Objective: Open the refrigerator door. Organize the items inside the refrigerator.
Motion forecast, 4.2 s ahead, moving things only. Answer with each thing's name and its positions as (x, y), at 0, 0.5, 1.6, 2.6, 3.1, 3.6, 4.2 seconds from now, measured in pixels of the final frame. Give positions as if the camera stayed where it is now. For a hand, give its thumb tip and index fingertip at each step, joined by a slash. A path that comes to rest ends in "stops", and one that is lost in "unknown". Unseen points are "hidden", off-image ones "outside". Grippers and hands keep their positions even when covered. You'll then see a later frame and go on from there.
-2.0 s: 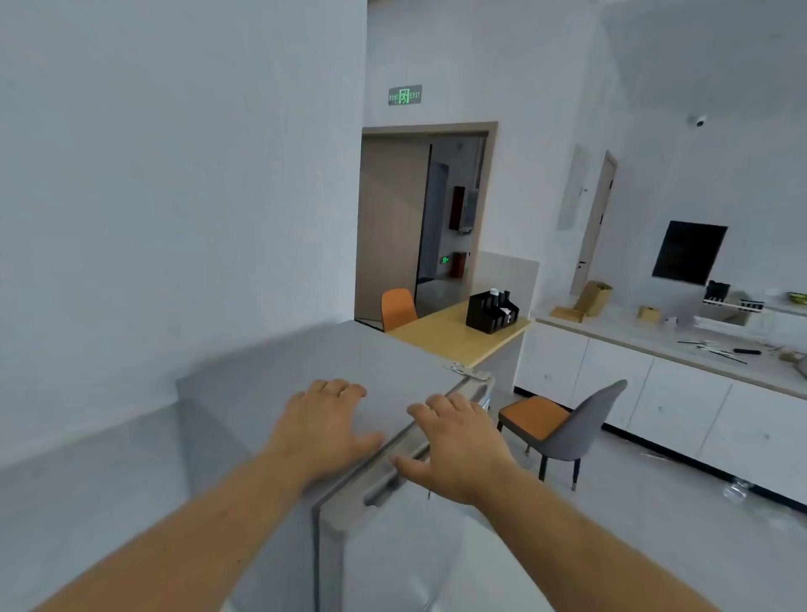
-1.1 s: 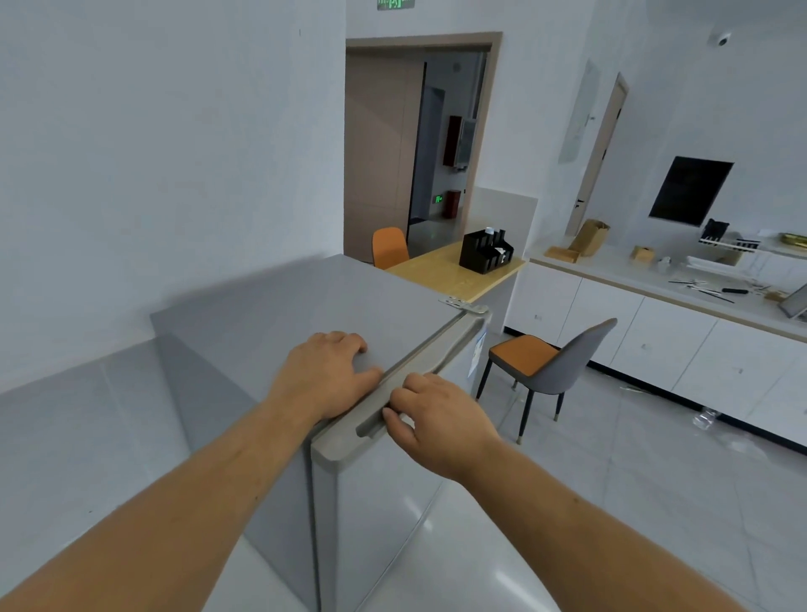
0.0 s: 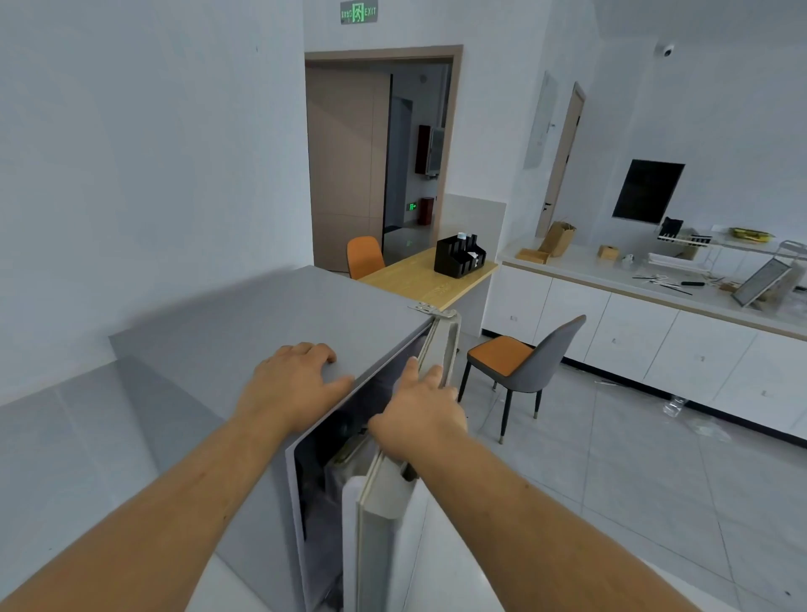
gray mini fridge door: (401, 498) (450, 495) (509, 475) (522, 468) (526, 464) (524, 463) (515, 415)
left hand: (349, 372)/(331, 357) (348, 373)/(331, 360) (349, 374)/(330, 360) (350, 373)/(330, 360) (350, 372)/(330, 360) (350, 376)/(335, 361) (414, 496)/(397, 483)
right hand: (381, 421)/(417, 357) (458, 431)/(461, 404) (547, 430)/(564, 409) (576, 420)/(592, 399) (579, 416)/(594, 393) (578, 414)/(585, 380) (445, 451)/(448, 451)

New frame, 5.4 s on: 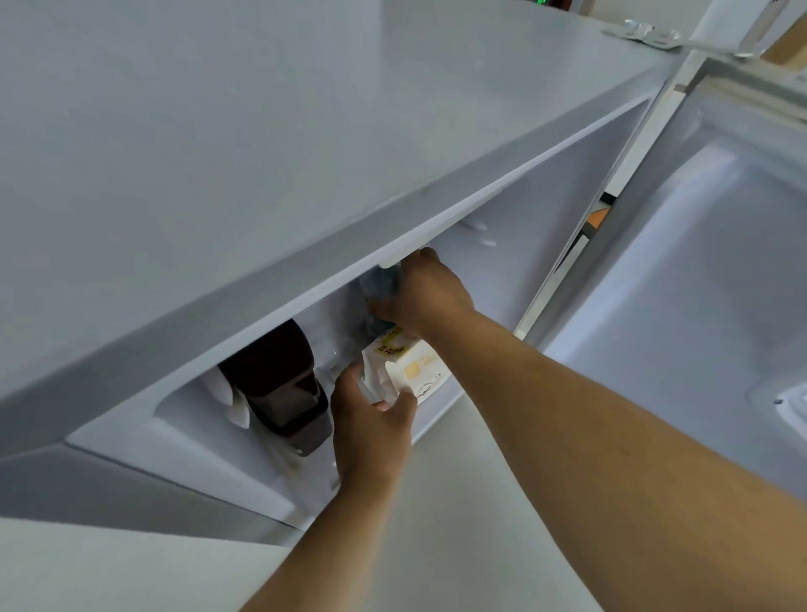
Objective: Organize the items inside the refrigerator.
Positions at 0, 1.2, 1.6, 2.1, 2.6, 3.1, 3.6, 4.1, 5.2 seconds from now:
white food bag with yellow labels: (407, 365) (449, 338) (455, 313) (446, 287) stops
transparent plastic cup: hidden (392, 279) (392, 279) (392, 279) (392, 279) (392, 279) (390, 280) (395, 290) (400, 376)
left hand: (407, 392)/(370, 363) (463, 404)/(422, 360) (483, 370)/(444, 328) (489, 335)/(435, 302) (403, 400)/(364, 367) (404, 407)/(354, 372) (365, 321)/(358, 303) (387, 303)/(377, 283) (409, 404)/(358, 376)
right hand: (369, 307)/(393, 248) (444, 355)/(474, 321) (468, 315)/(468, 286) (466, 281)/(453, 278) (396, 364)/(391, 348) (374, 369)/(372, 346) (373, 303)/(414, 229) (389, 326)/(414, 276) (389, 405)/(418, 361)

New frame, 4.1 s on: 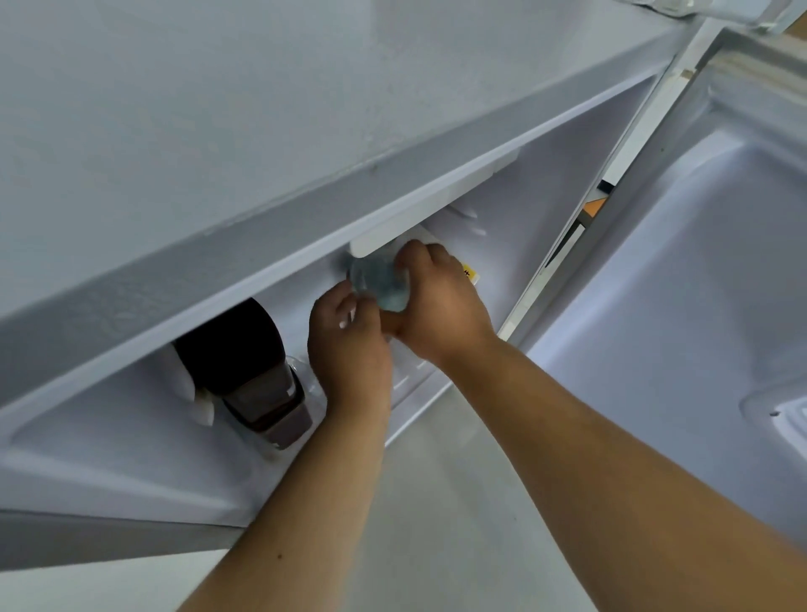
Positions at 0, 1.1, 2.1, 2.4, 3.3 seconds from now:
transparent plastic cup: (380, 283) (386, 370) hidden hidden hidden
transparent plastic cup: (303, 382) (303, 382) (385, 359) (386, 353) hidden
left hand: (368, 297)/(358, 275) (391, 402)/(340, 372) (385, 396)/(375, 363) (392, 396)/(388, 370) (265, 369)/(319, 365)
right hand: (371, 320)/(400, 268) (373, 400)/(404, 355) (367, 368)/(396, 320) (370, 369)/(389, 314) (266, 320)/(286, 333)

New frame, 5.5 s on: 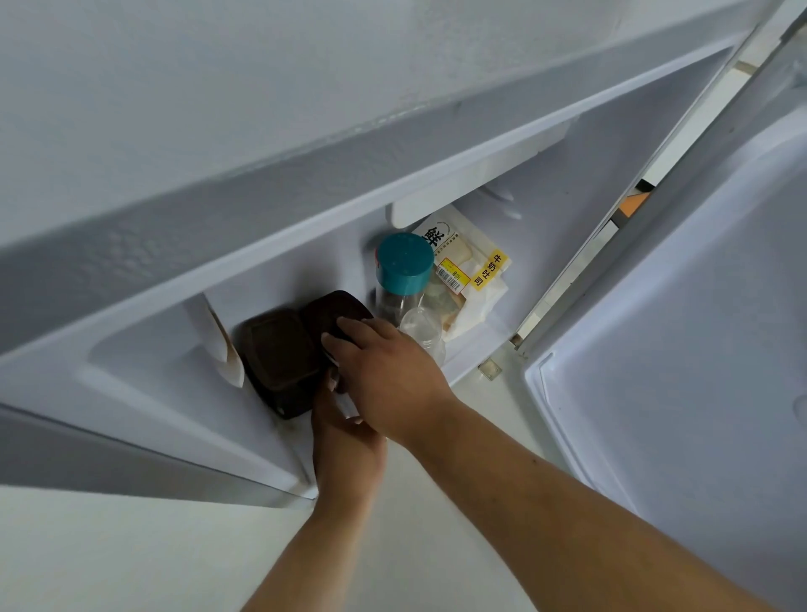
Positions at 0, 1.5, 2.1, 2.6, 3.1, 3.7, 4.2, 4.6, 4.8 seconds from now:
transparent plastic cup: (422, 346) (422, 346) (422, 346) (422, 346) (425, 352) (428, 358) (444, 349) (442, 353) (448, 356)
transparent plastic cup: (420, 328) (420, 328) (420, 328) (420, 328) (436, 337) (455, 347) (508, 403) (524, 413) (529, 414)
dark brown lidded container: (338, 322) (360, 310) (371, 325) stops
dark brown lidded container: (282, 360) (282, 360) (277, 345) (306, 337) (319, 359) stops
left hand: (388, 398)/(353, 359) (380, 400)/(366, 370) unknown
right hand: (351, 375)/(327, 328) (357, 352)/(353, 331) (280, 390)/(269, 343) (285, 379)/(296, 349) (377, 340)/(388, 316) (443, 361)/(456, 313) (490, 420)/(511, 373) (503, 429)/(521, 382) (507, 430)/(528, 383)

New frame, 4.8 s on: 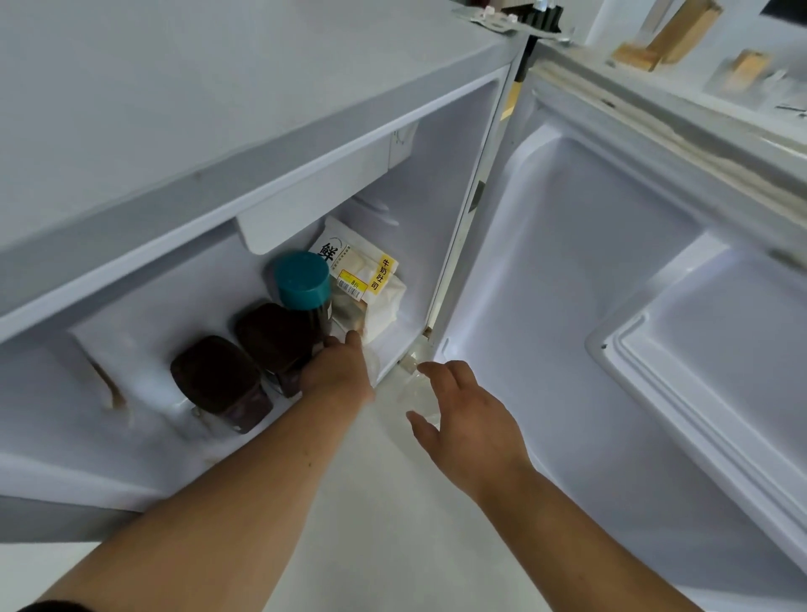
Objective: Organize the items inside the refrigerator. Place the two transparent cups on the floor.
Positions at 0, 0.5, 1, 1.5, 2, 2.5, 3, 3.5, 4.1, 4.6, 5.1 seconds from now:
transparent plastic cup: (359, 360) (396, 424) (462, 551) outside outside outside outside outside outside (36, 589) (71, 577)
transparent plastic cup: (422, 396) (470, 429) (553, 580) outside outside outside outside outside outside outside outside
left hand: (362, 391)/(347, 343) (403, 472)/(381, 387) outside/(438, 450) outside/(491, 562) outside outside/(297, 578) outside/(150, 594) outside/(20, 593) outside/(36, 528) outside/(82, 507) (86, 611)/(114, 507)
right hand: (411, 414)/(423, 370) (459, 456)/(471, 391) outside/(545, 510) outside outside outside outside outside outside/(41, 581) outside/(96, 564) outside/(105, 569)

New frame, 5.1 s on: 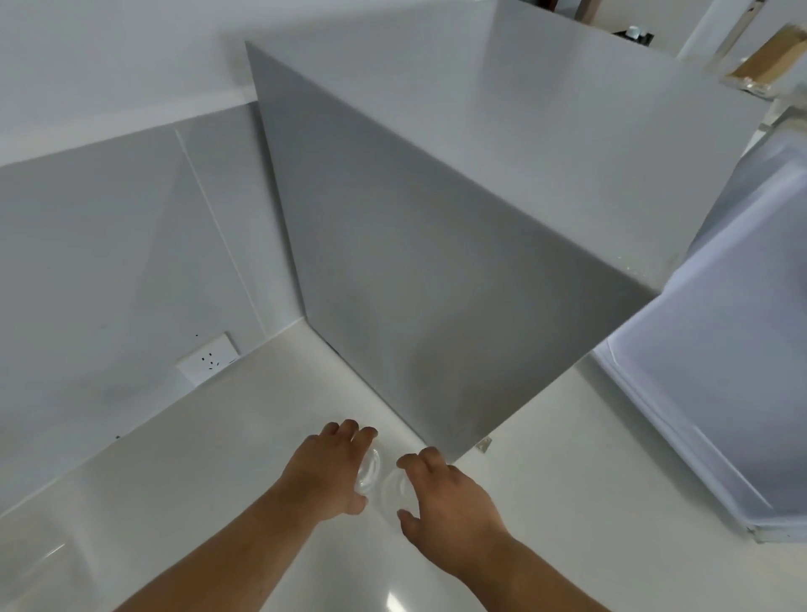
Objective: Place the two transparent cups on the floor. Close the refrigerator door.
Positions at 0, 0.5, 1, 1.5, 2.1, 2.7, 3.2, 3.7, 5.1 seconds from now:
gray mini fridge door: (731, 353) (731, 353) (731, 353) (731, 353) (731, 353) (754, 363) (760, 363) (726, 372) (586, 338)
left hand: (368, 496)/(371, 426) (359, 500)/(371, 437) (371, 504)/(374, 429) (493, 491)/(477, 479) outside (745, 152)/(699, 145) (750, 167)/(706, 145) (754, 155)/(711, 138) (786, 154)/(710, 144)
right hand: (399, 510)/(400, 462) (398, 514)/(397, 468) (406, 516)/(409, 468) (539, 488)/(528, 460) outside outside outside outside outside

